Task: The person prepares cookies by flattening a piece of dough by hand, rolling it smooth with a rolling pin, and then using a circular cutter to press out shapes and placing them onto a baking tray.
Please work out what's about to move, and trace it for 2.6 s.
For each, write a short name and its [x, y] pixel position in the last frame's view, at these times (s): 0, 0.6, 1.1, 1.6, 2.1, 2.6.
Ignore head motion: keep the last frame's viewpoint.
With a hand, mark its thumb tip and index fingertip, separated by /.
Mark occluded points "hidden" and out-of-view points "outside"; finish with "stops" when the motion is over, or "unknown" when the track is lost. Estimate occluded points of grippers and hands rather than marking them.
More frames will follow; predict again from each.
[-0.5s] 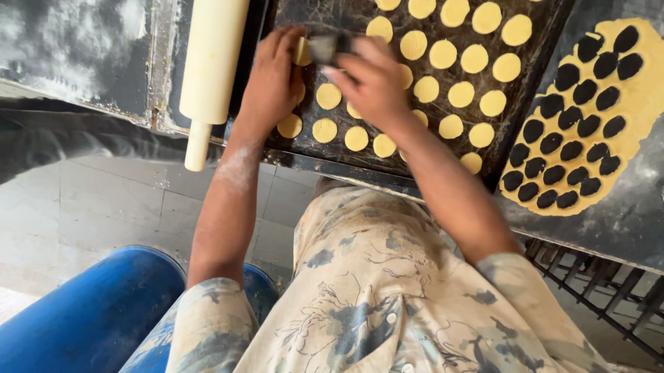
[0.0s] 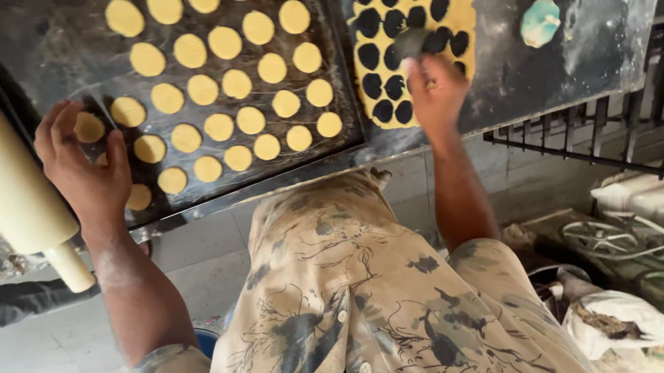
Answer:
round metal cookie cutter: [411, 44] hidden hidden [203, 84] [284, 78] [441, 13]
round cookie dough disc: [88, 127] [95, 141] [95, 141] [95, 141] hidden hidden
round cookie dough disc: hidden hidden hidden hidden [132, 93] [115, 94]
left hand: [113, 139]/[79, 113] [207, 122]/[179, 101] [187, 136]/[159, 119] [129, 134]/[80, 108] [146, 110]/[123, 82] [126, 117]/[114, 96]
right hand: [408, 63]/[414, 66] [459, 10]/[458, 13] outside/[479, 13] [223, 106]/[218, 98] [293, 99]/[298, 87] [438, 25]/[439, 27]

